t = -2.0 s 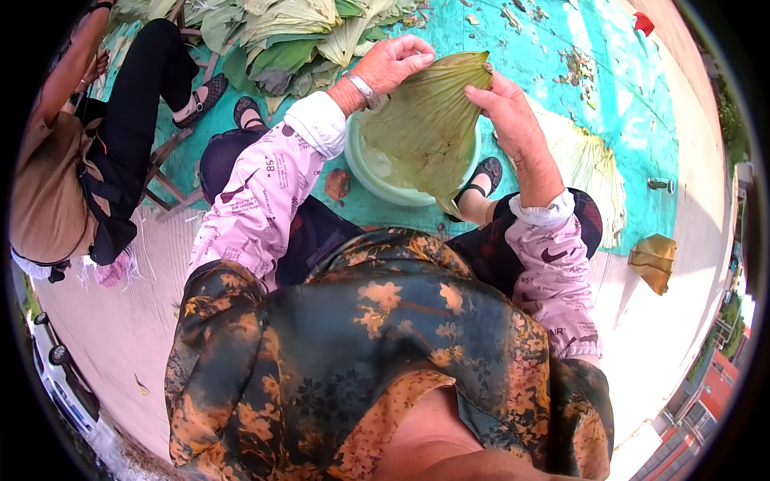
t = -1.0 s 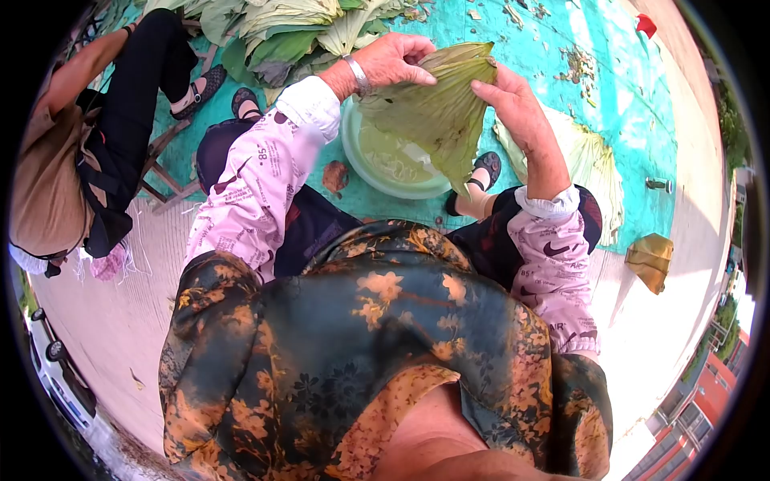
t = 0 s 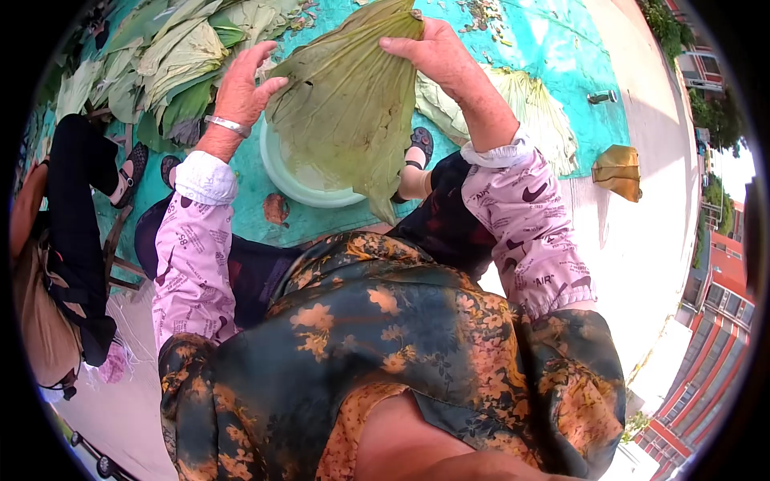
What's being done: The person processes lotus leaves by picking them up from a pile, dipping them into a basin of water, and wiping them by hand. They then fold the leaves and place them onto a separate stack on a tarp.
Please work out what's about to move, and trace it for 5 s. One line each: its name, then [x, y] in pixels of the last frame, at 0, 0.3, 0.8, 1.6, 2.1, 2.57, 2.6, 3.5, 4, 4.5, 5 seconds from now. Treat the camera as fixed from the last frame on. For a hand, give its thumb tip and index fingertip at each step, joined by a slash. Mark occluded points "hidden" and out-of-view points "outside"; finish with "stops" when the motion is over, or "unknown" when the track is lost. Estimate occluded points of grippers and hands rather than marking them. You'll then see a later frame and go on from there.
large folded lotus leaf: [349, 102] [422, 41] [462, 92] [469, 77] [464, 109] [472, 109] stops
bunch of folded lotus leaves: [184, 58] [184, 58] [184, 58] [184, 58] [184, 58] [184, 58] [184, 58] [153, 68] [124, 55] [251, 44] [299, 80]
left hand: [281, 81]/[273, 44] [271, 99]/[261, 67] [249, 115]/[244, 84] [263, 112]/[262, 79] [246, 147]/[238, 122] [172, 76]/[179, 86] [172, 75]/[180, 85] [155, 53]/[160, 51] [85, 105]/[94, 93] [148, 168]/[163, 116] [213, 191]/[222, 129]
right hand: [383, 42]/[378, 36] outside [523, 76]/[521, 78] [520, 66]/[539, 56] [492, 104]/[502, 95] [556, 144]/[541, 109] [575, 163]/[556, 118] [468, 168]/[459, 126] [456, 186]/[457, 141] [164, 207]/[133, 166] [200, 195]/[129, 177]

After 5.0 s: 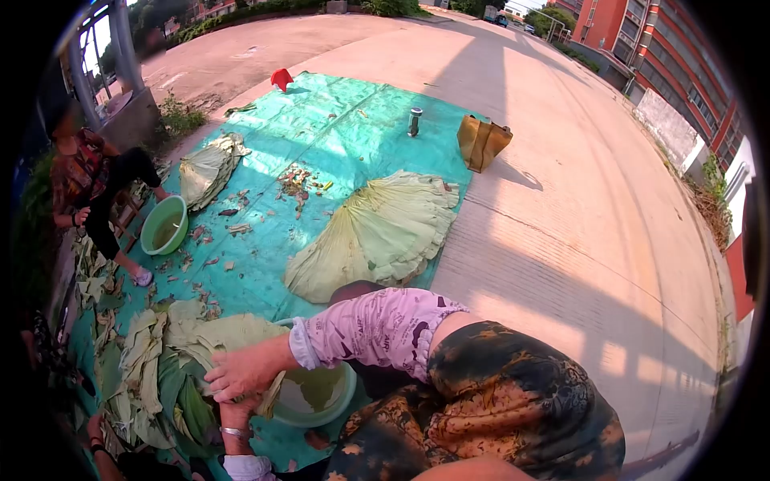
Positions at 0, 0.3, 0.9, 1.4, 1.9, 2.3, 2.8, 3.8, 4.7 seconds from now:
bunch of folded lotus leaves: [247, 339] [246, 333] [258, 392] [252, 397] [241, 399] [239, 402] [251, 410] [216, 408] [189, 396]
small folded lotus leaf: hidden hidden hidden hidden hidden hidden hidden [262, 368] [293, 351]
left hand: [256, 398]/[239, 376] [252, 395]/[242, 381] [230, 407]/[210, 384] [215, 395]/[205, 381] [217, 392]/[206, 380] [217, 392]/[207, 379] [202, 392]/[208, 376] [153, 413]/[154, 406] [141, 407]/[141, 403]
right hand: [250, 396]/[220, 401] [246, 386]/[225, 383] [227, 392]/[217, 375] [210, 380]/[198, 353] [214, 384]/[206, 375] [212, 388]/[208, 380] [213, 383]/[213, 380] [241, 356]/[233, 351] [313, 374]/[303, 373]

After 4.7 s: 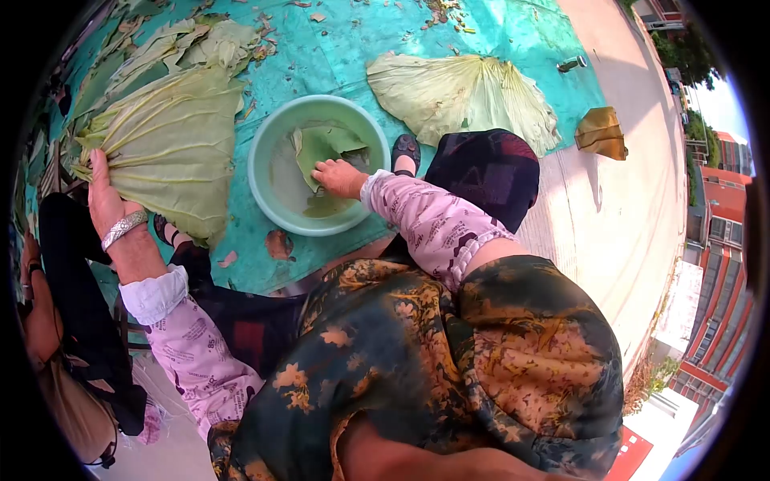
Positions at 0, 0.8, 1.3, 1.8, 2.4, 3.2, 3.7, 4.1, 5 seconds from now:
bunch of folded lotus leaves: [174, 142] [171, 148] [177, 145] [178, 161] [178, 185] [171, 164] [172, 176] [174, 177] [235, 201]
small folded lotus leaf: [325, 147] [319, 162] [301, 161] [310, 174] [293, 173] [369, 66] [435, 97] [433, 103] [371, 120]
left hand: [100, 147]/[106, 140] [97, 142]/[101, 138] [97, 141]/[103, 136] [97, 137]/[100, 132] [91, 154]/[102, 141] [104, 159]/[107, 154] [104, 171]/[109, 166] [110, 169]/[115, 161] [177, 143]/[186, 132]
right hand: [328, 184]/[318, 175] [305, 189]/[300, 184] [315, 148]/[313, 144] [338, 160]/[343, 160] [311, 143]/[309, 137] [393, 28]/[391, 24] [459, 73]/[457, 69] [473, 67]/[477, 68] [209, 153]/[196, 135]

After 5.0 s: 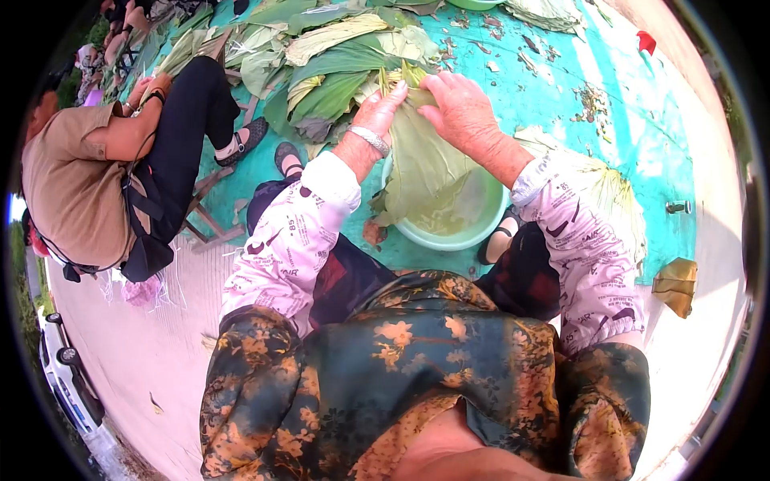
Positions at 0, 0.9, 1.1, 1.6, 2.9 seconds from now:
bunch of folded lotus leaves: [421, 159] [425, 137] [430, 135] [432, 142] [420, 138]
left hand: [402, 82]/[409, 81] [396, 59]/[422, 67] [404, 67]/[423, 72] [405, 66]/[425, 70] [430, 76]/[427, 74]
right hand: [429, 109]/[431, 88] [440, 97]/[451, 92] [446, 94]/[455, 88] [447, 91]/[452, 88] [442, 98]/[431, 88]

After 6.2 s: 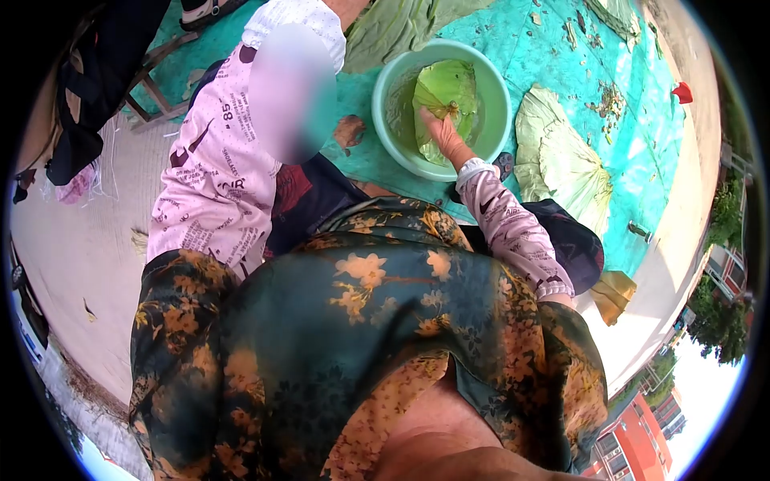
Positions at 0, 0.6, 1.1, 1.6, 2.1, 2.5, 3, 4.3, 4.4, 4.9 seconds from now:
bunch of folded lotus leaves: hidden hidden hidden hidden outside outside [406, 4] [469, 57] [470, 56] [461, 49]
bright green folded lotus leaf: hidden hidden hidden hidden [571, 103] [562, 155] [557, 158] [621, 160] stops

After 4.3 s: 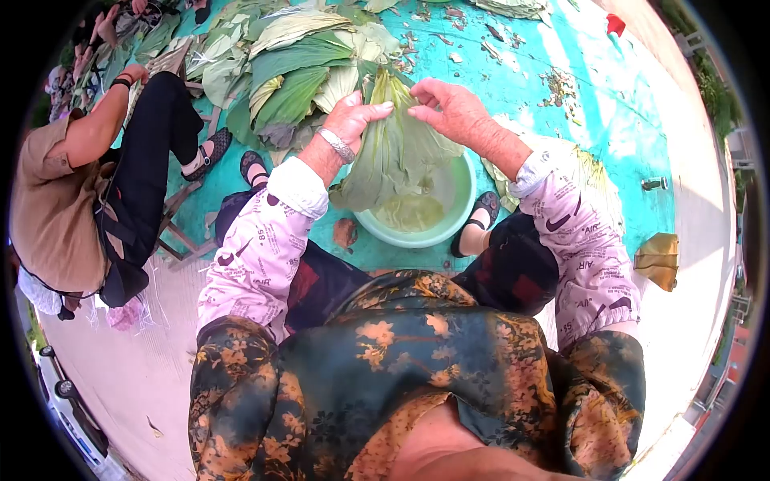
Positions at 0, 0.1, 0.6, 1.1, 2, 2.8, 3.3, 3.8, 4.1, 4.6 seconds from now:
bunch of folded lotus leaves: [391, 147] [391, 145] [384, 142] [390, 145] [395, 150] [399, 158] [399, 163] [395, 169] stops
left hand: [388, 104]/[385, 92] [392, 104]/[387, 90] [392, 97]/[392, 88] [381, 87]/[393, 90] [371, 82]/[392, 84] [381, 90]/[400, 98] [381, 94]/[400, 104] [381, 94]/[401, 105] [376, 93]/[399, 104] [373, 93]/[396, 105]
right hand: [417, 110]/[418, 95] [414, 106]/[418, 91] [404, 107]/[414, 96] [410, 99]/[410, 89] [411, 98]/[424, 83] [410, 92]/[416, 73] [406, 106]/[406, 94] [392, 124]/[397, 111] stops

